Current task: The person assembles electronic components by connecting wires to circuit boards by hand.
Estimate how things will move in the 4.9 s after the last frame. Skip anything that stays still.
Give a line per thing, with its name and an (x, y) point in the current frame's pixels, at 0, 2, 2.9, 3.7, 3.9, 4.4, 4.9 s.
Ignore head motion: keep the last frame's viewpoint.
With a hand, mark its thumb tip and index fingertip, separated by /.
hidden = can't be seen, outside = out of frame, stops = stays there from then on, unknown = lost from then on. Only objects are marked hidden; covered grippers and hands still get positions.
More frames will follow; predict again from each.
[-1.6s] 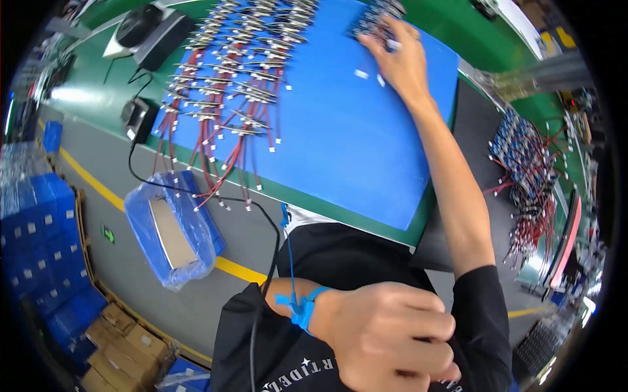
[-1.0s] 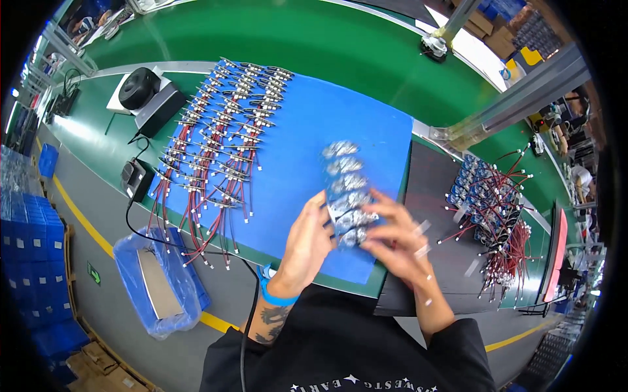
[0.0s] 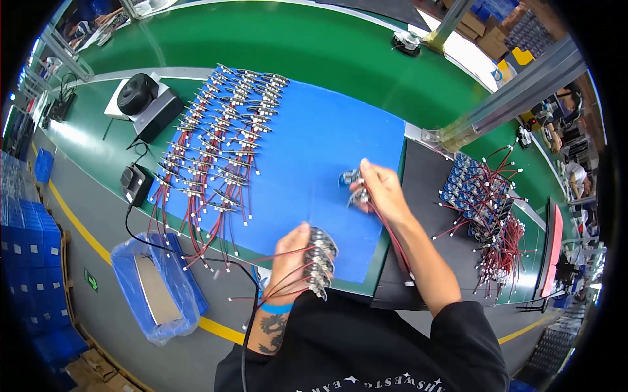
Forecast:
blue circuit board panel with edge strip: (320, 261) (290, 288) (293, 286) (294, 285) (293, 285) (293, 284) (302, 257)
small circuit board with red wire: (351, 177) (305, 84) stops
small circuit board with red wire: (359, 197) (341, 126) (313, 89) (311, 90) (311, 90) (310, 89) (302, 89)
small circuit board with red wire: (323, 240) (294, 273) (297, 272) (299, 271) (298, 272) (298, 271) (304, 236)
small circuit board with red wire: (322, 257) (295, 286) (299, 285) (299, 285) (299, 285) (299, 284) (307, 254)
small circuit board with red wire: (320, 272) (294, 299) (296, 298) (297, 297) (296, 297) (296, 296) (305, 271)
small circuit board with red wire: (318, 287) (292, 311) (294, 309) (294, 308) (294, 309) (294, 308) (304, 285)
left hand: (303, 224)/(321, 238) (268, 269)/(280, 268) (271, 268)/(284, 263) (273, 267)/(285, 262) (272, 267)/(284, 262) (273, 267)/(285, 260) (286, 244)/(295, 239)
right hand: (360, 159)/(352, 187) (322, 82)/(321, 80) (318, 94)/(320, 89) (319, 95)/(321, 92) (319, 94)/(320, 91) (318, 93)/(320, 89) (310, 257)/(308, 246)

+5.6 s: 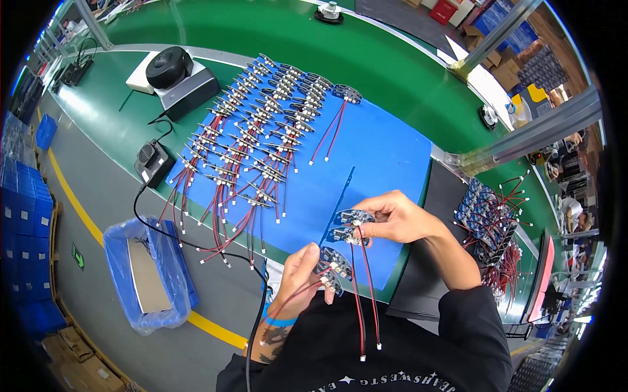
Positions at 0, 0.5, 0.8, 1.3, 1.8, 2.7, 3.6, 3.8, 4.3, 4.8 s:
blue circuit board panel with edge strip: (334, 257) (294, 275) (292, 275) (289, 277) (289, 274) (294, 275) (294, 273) (297, 275) (325, 252) (335, 258)
small circuit board with red wire: (354, 217) (369, 170) (366, 171) (345, 101) stops
small circuit board with red wire: (350, 235) (369, 176) (366, 178) (366, 178) (366, 178) (361, 166) (343, 110) stops
small circuit board with red wire: (336, 262) (300, 272) (299, 272) (296, 275) (295, 273) (302, 273) (301, 272) (304, 273) (330, 251) (343, 249)
small circuit board with red wire: (330, 280) (297, 288) (295, 287) (292, 289) (292, 288) (297, 288) (296, 286) (299, 286) (327, 264) (345, 265)
left hand: (310, 243)/(331, 257) (270, 246)/(291, 269) (270, 252)/(284, 268) (261, 251)/(284, 268) (261, 250)/(283, 268) (268, 250)/(288, 266) (267, 250)/(287, 264) (275, 254)/(291, 264) (301, 240)/(317, 251) (320, 260)/(326, 277)
right hand: (357, 232)/(342, 221) (373, 180)/(370, 165) (379, 173)/(376, 167) (351, 103)/(349, 100) (353, 107)/(352, 104) (374, 174)/(373, 170) (351, 117)/(352, 112) (354, 116)/(356, 110) (342, 251)/(335, 239) (353, 248)/(343, 240)

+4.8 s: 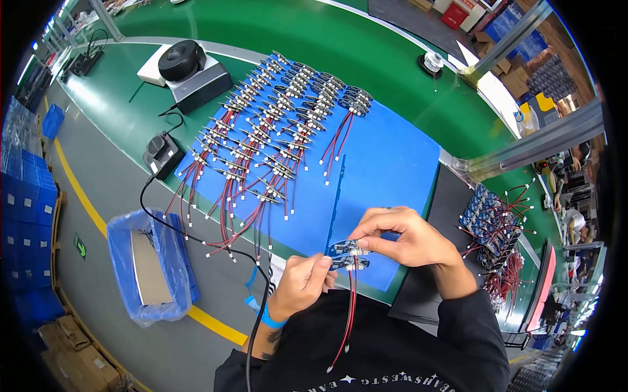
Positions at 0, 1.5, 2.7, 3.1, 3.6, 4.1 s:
blue circuit board panel with edge strip: (341, 257) (288, 263) (320, 227) (312, 226) (252, 225) (238, 224)
small circuit board with red wire: (351, 247) (349, 115) stops
small circuit board with red wire: (350, 264) (306, 274) (345, 264) (341, 261) (357, 185) (344, 122)
left hand: (326, 257)/(331, 275) (271, 261)/(293, 278) (314, 264)/(318, 292) (306, 260)/(314, 288) (272, 271)/(289, 295) (262, 273)/(281, 293)
right hand: (360, 247)/(350, 239) (357, 119)/(357, 114) (354, 264)/(344, 260) (348, 260)/(336, 259) (366, 184)/(361, 180) (350, 125)/(351, 122)

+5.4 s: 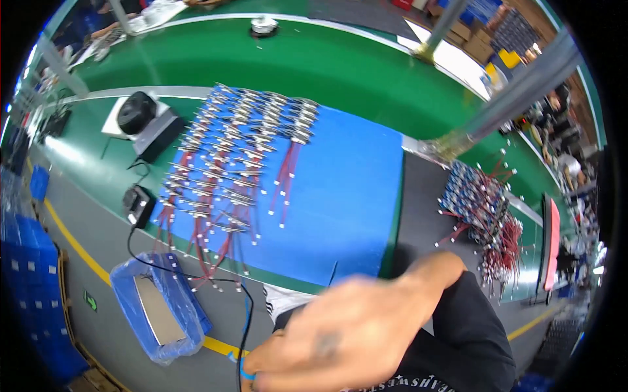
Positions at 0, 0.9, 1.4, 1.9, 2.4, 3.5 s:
blue circuit board panel with red wires: hidden hidden (498, 223) (513, 224) (532, 206) (533, 223)
left hand: (308, 345)/(300, 354) (149, 320)/(151, 317) (189, 328)/(203, 313) (263, 322)/(272, 318) (270, 306)/(277, 308) (276, 300)/(282, 303)
right hand: (317, 374)/(283, 372) (406, 255)/(405, 241) (514, 215)/(515, 217) (527, 222)/(526, 227) (535, 211)/(529, 213) (533, 233)/(530, 233)

